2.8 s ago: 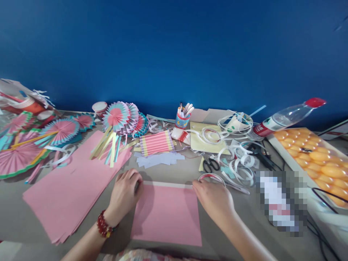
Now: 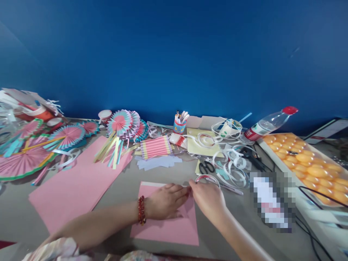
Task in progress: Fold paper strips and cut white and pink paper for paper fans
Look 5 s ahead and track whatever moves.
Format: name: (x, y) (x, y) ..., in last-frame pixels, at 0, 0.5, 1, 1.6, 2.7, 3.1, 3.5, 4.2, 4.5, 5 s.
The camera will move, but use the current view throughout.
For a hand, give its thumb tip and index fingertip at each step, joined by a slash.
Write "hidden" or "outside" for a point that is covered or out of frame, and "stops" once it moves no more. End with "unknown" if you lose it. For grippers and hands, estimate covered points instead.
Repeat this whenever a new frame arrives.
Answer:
roll of white double-sided tape: (208, 182) (208, 184) (209, 186) (210, 184) (210, 186) (211, 186) (212, 187) (233, 195) (227, 199) (215, 198)
left hand: (184, 218)/(190, 196) (184, 216)/(190, 196) (184, 215)/(187, 196) (186, 217)/(190, 195) (191, 230)/(190, 196) (191, 229)/(191, 196) (191, 231)/(191, 195) (191, 229)/(190, 196) (190, 231)/(188, 198) (194, 203)/(191, 191)
right hand: (200, 188)/(196, 189) (200, 191)/(197, 191) (203, 195)/(195, 185) (201, 192)/(196, 189) (203, 196)/(196, 194) (204, 197)/(197, 194) (204, 196)/(197, 194) (219, 196)/(216, 197) (221, 203)/(216, 201) (208, 203)/(204, 201)

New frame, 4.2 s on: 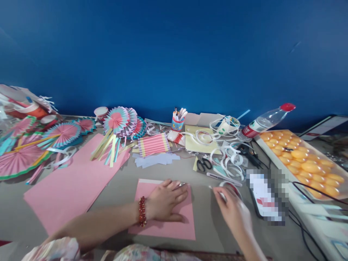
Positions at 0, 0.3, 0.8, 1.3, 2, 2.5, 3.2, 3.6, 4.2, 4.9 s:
pink paper sheet: (164, 223) (164, 223) (164, 223) (164, 223) (164, 223) (166, 189) (165, 185) stops
roll of white double-sided tape: (229, 191) (224, 196) (212, 194) (200, 192) (194, 210) (195, 186) (207, 197) stops
left hand: (188, 225)/(188, 193) (187, 226)/(186, 195) (191, 200)/(189, 188) (186, 191)/(184, 195) (143, 215)/(144, 220) (148, 186)/(148, 189) (141, 189)/(139, 194) (138, 191)/(136, 197) (137, 196)/(136, 200) (137, 198)/(137, 201)
right hand: (216, 193)/(213, 193) (218, 199)/(213, 198) (205, 200)/(201, 198) (197, 201)/(189, 193) (194, 228)/(181, 221) (193, 196)/(184, 189) (203, 203)/(199, 205) (198, 197)/(197, 199) (196, 202)/(192, 201) (196, 202)/(191, 201)

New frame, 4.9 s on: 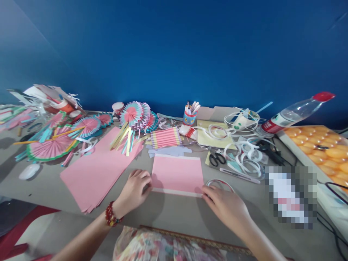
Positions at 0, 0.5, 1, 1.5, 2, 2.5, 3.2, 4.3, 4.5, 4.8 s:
roll of white double-sided tape: (219, 189) (219, 189) (219, 188) (218, 189) (218, 187) (219, 187) (224, 192) (231, 203) (246, 207) (232, 194)
left hand: (150, 185)/(150, 188) (150, 184)/(150, 187) (150, 184)/(150, 187) (150, 184)/(150, 188) (146, 180)/(149, 181) (186, 227)/(201, 200) (189, 229)/(203, 204) (195, 233)/(203, 204) (194, 231)/(202, 206) (197, 226)/(209, 209)
right hand: (208, 195)/(203, 194) (207, 195)/(202, 193) (207, 195)/(202, 195) (207, 195)/(203, 195) (207, 195)/(204, 195) (207, 195)/(204, 195) (216, 198)/(213, 199) (219, 205)/(214, 207) (233, 207)/(228, 206) (231, 203)/(225, 198)

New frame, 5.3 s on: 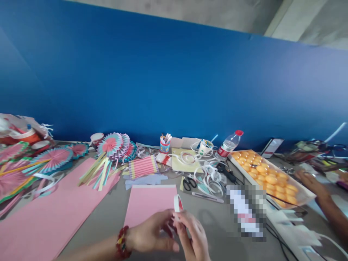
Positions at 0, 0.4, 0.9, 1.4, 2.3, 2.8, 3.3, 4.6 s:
pink paper sheet: (152, 205) (157, 208) (158, 214) (151, 213) (156, 223) (155, 222) (152, 217) (151, 215)
roll of white double-sided tape: (178, 205) (204, 203) (209, 216) stops
left hand: (180, 248)/(185, 222) (153, 221)/(160, 207) (143, 217)/(150, 200) (137, 197)/(142, 190) (137, 196)/(135, 201) (138, 195)/(134, 204) stops
right hand: (180, 226)/(175, 216) (197, 216)/(204, 199) (171, 205)/(165, 196) (160, 200)/(154, 189) (166, 198)/(156, 194) (165, 198)/(156, 195) (165, 199)/(156, 196) (162, 200)/(155, 197)

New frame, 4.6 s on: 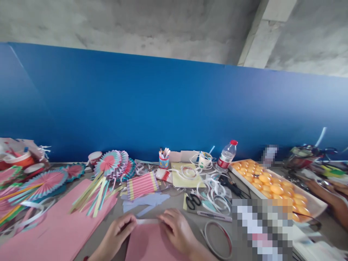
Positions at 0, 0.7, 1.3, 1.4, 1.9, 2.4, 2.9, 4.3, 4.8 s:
pink paper sheet: (152, 244) (151, 241) (150, 236) (150, 242) (159, 246) (166, 247) (162, 248) (154, 232) (153, 235)
left hand: (136, 219)/(130, 231) (137, 219)/(131, 230) (137, 219)/(132, 229) (138, 218)/(132, 229) (142, 216)/(139, 225) (157, 213)/(158, 219) (154, 211)/(156, 214) (148, 205)/(151, 207) (147, 205)/(150, 208)
right hand: (164, 223)/(157, 220) (163, 223)/(157, 220) (165, 223)/(157, 219) (165, 222)/(157, 219) (161, 228)/(151, 218) (165, 214)/(163, 216) (161, 213)/(156, 212) (158, 202)/(152, 204) (158, 203)/(152, 205)

